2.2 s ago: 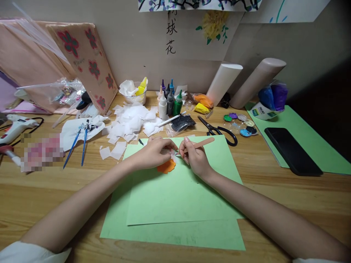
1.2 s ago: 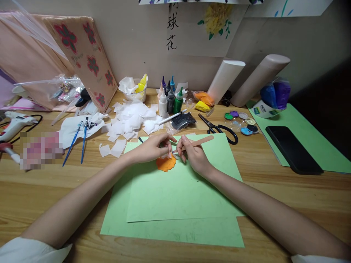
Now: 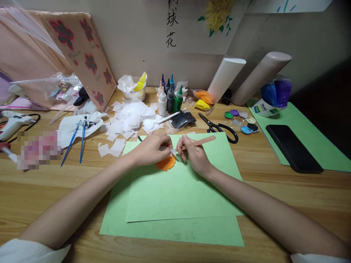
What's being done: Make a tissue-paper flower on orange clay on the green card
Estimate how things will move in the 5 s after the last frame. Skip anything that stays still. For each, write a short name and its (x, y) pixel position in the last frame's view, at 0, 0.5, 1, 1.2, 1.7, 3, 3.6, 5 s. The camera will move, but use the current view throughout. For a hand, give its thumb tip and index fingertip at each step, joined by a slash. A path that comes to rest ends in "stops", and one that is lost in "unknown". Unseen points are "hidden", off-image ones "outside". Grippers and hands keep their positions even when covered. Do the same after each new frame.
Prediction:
pink-beige pointed craft tool: (197, 142) (194, 143) (196, 147) (193, 146) (195, 149) (199, 149) stops
left hand: (168, 149)/(170, 151) (159, 141)/(164, 146) (160, 141)/(165, 146) (159, 141)/(165, 146) (159, 141)/(165, 146) (145, 125)/(145, 128) (143, 122)/(143, 121) (150, 125)/(149, 124)
right hand: (184, 135)/(180, 153) (180, 137)/(178, 154) (180, 138)/(180, 156) (177, 139)/(178, 156) (179, 140)/(179, 158) (188, 138)/(183, 157) stops

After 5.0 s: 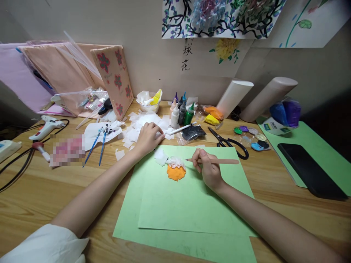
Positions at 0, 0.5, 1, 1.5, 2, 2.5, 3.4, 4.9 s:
pink-beige pointed craft tool: (212, 161) (212, 160) (212, 160) (217, 178) (204, 169) (199, 163) (200, 160) (199, 158)
white tissue-paper square: hidden hidden (161, 153) (181, 171) (181, 168) (179, 164) stops
left hand: (163, 134)/(162, 134) (163, 134)/(162, 134) (164, 130)/(165, 133) (179, 162)/(178, 164) (177, 156)/(177, 157) (168, 146)/(170, 150) (168, 146)/(170, 150) (161, 157)/(163, 158)
right hand: (201, 149)/(195, 167) (200, 149)/(195, 167) (201, 149)/(195, 167) (202, 165)/(199, 183) (189, 160)/(189, 175) (185, 154)/(188, 171) (186, 152)/(187, 169) (186, 151)/(188, 169)

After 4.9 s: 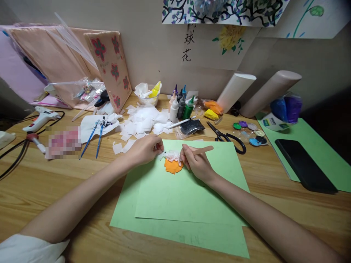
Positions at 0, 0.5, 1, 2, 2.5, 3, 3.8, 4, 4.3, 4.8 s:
pink-beige pointed craft tool: (197, 152) (212, 163) (214, 162) (202, 151) (209, 154) (203, 152) (201, 149) (204, 152) (209, 155) (209, 155)
white tissue-paper square: (178, 157) (182, 167) (185, 165) (182, 161) (182, 160) (182, 159) (181, 156) (181, 156) hidden hidden
left hand: (159, 151)/(161, 151) (164, 151)/(166, 151) (182, 157)/(180, 157) (181, 155)/(179, 154) (180, 155)/(178, 155) (180, 155)/(179, 155) (177, 148)/(175, 153) (176, 148)/(175, 153) (162, 136)/(163, 137) (159, 152)/(156, 144)
right hand: (184, 145)/(186, 162) (197, 151)/(196, 172) (199, 150)/(198, 171) (189, 143)/(188, 160) (196, 144)/(193, 164) (189, 144)/(188, 161) (187, 143)/(187, 160) (190, 143)/(189, 160) (196, 144)/(192, 163) (196, 144)/(192, 163)

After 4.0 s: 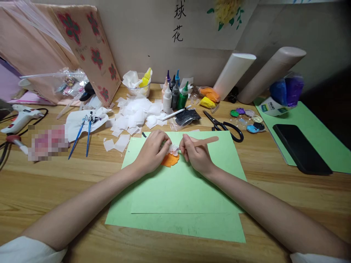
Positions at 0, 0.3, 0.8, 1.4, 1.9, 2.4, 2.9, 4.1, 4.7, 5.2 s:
pink-beige pointed craft tool: (199, 143) (204, 146) (204, 146) (204, 146) (197, 155) (205, 160) (194, 154) (193, 149) (199, 154) (193, 148)
white tissue-paper square: (155, 149) (155, 149) (152, 145) (152, 147) (174, 169) (177, 157) (172, 151) (170, 150) (172, 150) (173, 151)
left hand: (169, 141)/(169, 146) (155, 129)/(156, 130) (152, 146)/(149, 138) (151, 144)/(149, 143) (171, 166)/(170, 164) (172, 152)/(171, 153) (170, 145)/(168, 145) (165, 140)/(163, 144) (171, 149)/(168, 145) (171, 145)/(168, 145)
right hand: (184, 135)/(184, 153) (191, 135)/(187, 155) (190, 136)/(187, 156) (190, 136)/(187, 155) (180, 147)/(182, 163) (188, 146)/(187, 163) (178, 146)/(181, 160) (175, 142)/(180, 157) (185, 144)/(185, 161) (179, 140)/(180, 157)

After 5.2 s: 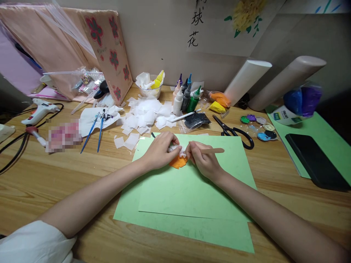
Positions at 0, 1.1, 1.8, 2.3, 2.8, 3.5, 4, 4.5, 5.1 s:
pink-beige pointed craft tool: (204, 151) (205, 151) (213, 154) (213, 150) (202, 155) (202, 161) (207, 150) (204, 149) (209, 144)
left hand: (180, 147)/(177, 146) (167, 132)/(168, 136) (171, 137)/(172, 139) (179, 143)/(179, 146) (174, 141)/(173, 144) (175, 138)/(176, 139) (175, 137)/(176, 138) (173, 140)/(174, 141) (158, 126)/(158, 127)
right hand: (190, 142)/(190, 159) (193, 142)/(192, 159) (202, 142)/(196, 161) (204, 139)/(193, 153) (189, 147)/(181, 146) (189, 152)/(180, 147) (194, 140)/(187, 141) (191, 142)/(185, 143) (197, 135)/(190, 141)

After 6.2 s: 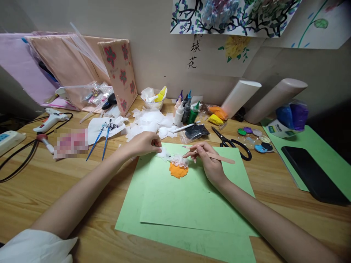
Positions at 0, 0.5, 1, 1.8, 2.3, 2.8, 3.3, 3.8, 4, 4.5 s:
pink-beige pointed craft tool: (210, 155) (210, 155) (209, 172) (213, 174) (204, 166) (209, 167) (206, 162) (215, 167) (214, 163) (216, 165)
white tissue-paper square: (163, 153) (163, 149) (181, 181) (184, 167) (182, 161) (184, 161) (184, 162) hidden hidden hidden
left hand: (162, 151)/(160, 149) (159, 146)/(158, 146) (181, 181)/(177, 172) (180, 164)/(182, 160) (178, 151)/(177, 154) (174, 150)/(167, 158) (173, 151)/(167, 159) (166, 146)/(163, 151) (149, 143)/(148, 139) (161, 152)/(161, 153)
right hand: (197, 146)/(192, 150) (198, 146)/(193, 150) (199, 164)/(191, 177) (203, 163)/(193, 175) (191, 157)/(188, 169) (198, 156)/(191, 169) (193, 153)/(189, 166) (206, 156)/(195, 170) (206, 152)/(196, 166) (208, 155)/(196, 168)

